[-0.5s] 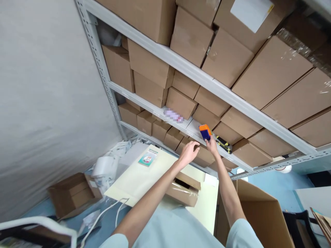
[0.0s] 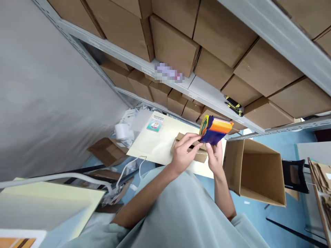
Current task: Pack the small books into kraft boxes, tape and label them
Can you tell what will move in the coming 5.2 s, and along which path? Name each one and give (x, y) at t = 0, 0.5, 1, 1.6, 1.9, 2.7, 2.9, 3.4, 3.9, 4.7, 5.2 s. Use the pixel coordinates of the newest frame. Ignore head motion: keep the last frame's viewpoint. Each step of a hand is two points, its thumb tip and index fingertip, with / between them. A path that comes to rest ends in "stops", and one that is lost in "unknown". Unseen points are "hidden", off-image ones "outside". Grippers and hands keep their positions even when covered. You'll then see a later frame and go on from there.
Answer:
orange and blue tape dispenser: (215, 130) (206, 144) (205, 150) (212, 155) (214, 155) (217, 155) (217, 154) (214, 155) (212, 155) (211, 153) (206, 159)
left hand: (201, 141)/(205, 136) (186, 151)/(190, 139) (190, 156)/(194, 148) (196, 150)/(205, 139) (200, 149)/(208, 140) (208, 158)/(215, 142) (206, 160)/(214, 143) (203, 169)/(214, 145) (203, 169)/(201, 163) (198, 167)/(197, 164) (189, 173)/(195, 174)
right hand: (208, 142)/(209, 130) (196, 153)/(195, 150) (207, 156)/(203, 156) (210, 158)/(206, 156) (210, 160)/(207, 158) (211, 159)/(210, 157) (211, 158)/(210, 157) (207, 160)/(208, 158) (207, 160)/(207, 158) (206, 158)/(206, 159) (202, 165)/(201, 164)

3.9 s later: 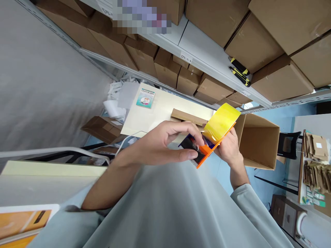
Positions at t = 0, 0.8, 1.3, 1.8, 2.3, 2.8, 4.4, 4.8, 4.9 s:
orange and blue tape dispenser: (213, 136) (210, 133) (204, 140) (205, 141) (207, 140) (204, 138) (203, 142) (197, 146) (193, 147)
left hand: (201, 158)/(198, 148) (195, 153)/(194, 149) (183, 161)/(191, 162) (170, 163)/(186, 164) (171, 158)/(187, 160) (177, 158)/(187, 151) (170, 164)/(184, 160) (166, 159)/(180, 161) (164, 158)/(179, 161)
right hand: (206, 139)/(206, 137) (204, 138)/(205, 137) (200, 145)/(198, 143) (202, 144)/(200, 143) (201, 142)/(202, 144) (197, 144)/(199, 143) (197, 146)/(196, 145) (190, 152)/(189, 151) (189, 154)/(188, 152)

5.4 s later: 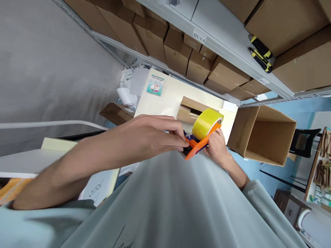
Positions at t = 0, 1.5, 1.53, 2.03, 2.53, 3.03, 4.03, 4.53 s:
small kraft box: (194, 112) (194, 112) (194, 112) (194, 112) (194, 112) (194, 112) (195, 107) (200, 108)
orange and blue tape dispenser: (203, 134) (207, 152) (208, 151) (209, 136) (218, 137) (208, 114) (208, 111) (209, 114)
left hand: (180, 144)/(183, 154) (176, 158)/(180, 163) (175, 158)/(179, 163) (185, 127)/(178, 128) (170, 118)/(164, 119) (172, 103)/(167, 103) (182, 106)/(177, 105) (191, 103)/(187, 103)
right hand: (202, 140)/(199, 142) (208, 162)/(207, 160) (208, 161)/(209, 160) (208, 147)/(217, 144) (217, 142)/(222, 142) (206, 118)/(214, 121) (206, 114)/(213, 119) (204, 116)/(213, 122)

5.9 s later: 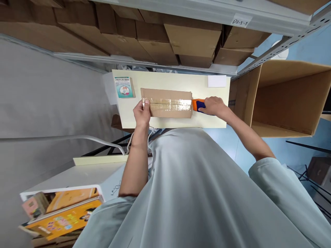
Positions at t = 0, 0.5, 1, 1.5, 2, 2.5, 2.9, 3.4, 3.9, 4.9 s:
small kraft box: (167, 103) (167, 104) (167, 104) (167, 104) (167, 104) (172, 103) (172, 102) (173, 101) (171, 102) (179, 96)
orange and blue tape dispenser: (202, 105) (188, 86) (139, 17) outside outside outside stops
left hand: (148, 98)/(150, 105) (166, 105)/(167, 97) (133, 83)/(104, 33) (122, 36)/outside (132, 51)/(119, 15) (155, 104)/(144, 92) (156, 100)/(141, 89) (160, 103)/(141, 94) (134, 99)/(138, 90) (135, 105)/(138, 92)

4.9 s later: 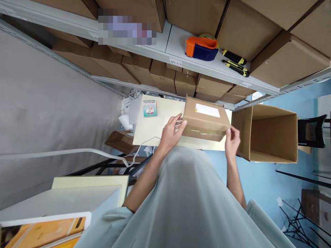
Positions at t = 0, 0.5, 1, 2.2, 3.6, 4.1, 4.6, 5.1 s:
small kraft box: (206, 120) (190, 128) (194, 126) (189, 126) (183, 125) stops
small teal and white book: (150, 108) (150, 108) (150, 108) (150, 108) (152, 110) (149, 109) (147, 108) (186, 124)
translucent white wrapping sheet: hidden hidden hidden hidden (127, 110) (137, 101) (136, 100) (184, 121)
left hand: (185, 122)/(184, 115) (174, 130)/(173, 127) unknown
right hand: (229, 129)/(229, 128) (206, 133)/(207, 134) (212, 127)/(210, 129) (201, 123)/(200, 117) (158, 108)/(159, 110) (153, 109)/(153, 110) (153, 108)/(155, 108) (196, 125)/(196, 124)

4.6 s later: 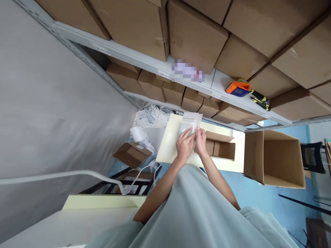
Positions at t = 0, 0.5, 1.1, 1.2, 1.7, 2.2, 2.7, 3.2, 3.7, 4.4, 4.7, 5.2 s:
small teal and white book: (188, 129) (227, 148) (247, 154) (247, 154) (224, 149) (215, 149) (225, 148) (225, 148) (225, 148) (225, 148) hidden hidden
translucent white wrapping sheet: (191, 125) (231, 145) (251, 155) (251, 155) (225, 149) (216, 149) (225, 148) (225, 148) (225, 148) (225, 148) hidden hidden
left hand: (193, 136)/(198, 133) (224, 150)/(230, 147) (241, 149)/(240, 146) (242, 146)/(239, 147) (218, 142)/(219, 143) (210, 145)/(210, 144) (207, 143)/(206, 138) (207, 154)/(204, 145) (211, 162)/(209, 150) (208, 144)/(211, 132) (206, 146)/(206, 145) (205, 144)/(205, 144)
right hand: (195, 130)/(194, 129) (232, 147)/(228, 146) (243, 146)/(239, 146) (242, 146)/(237, 144) (220, 147)/(219, 143) unknown

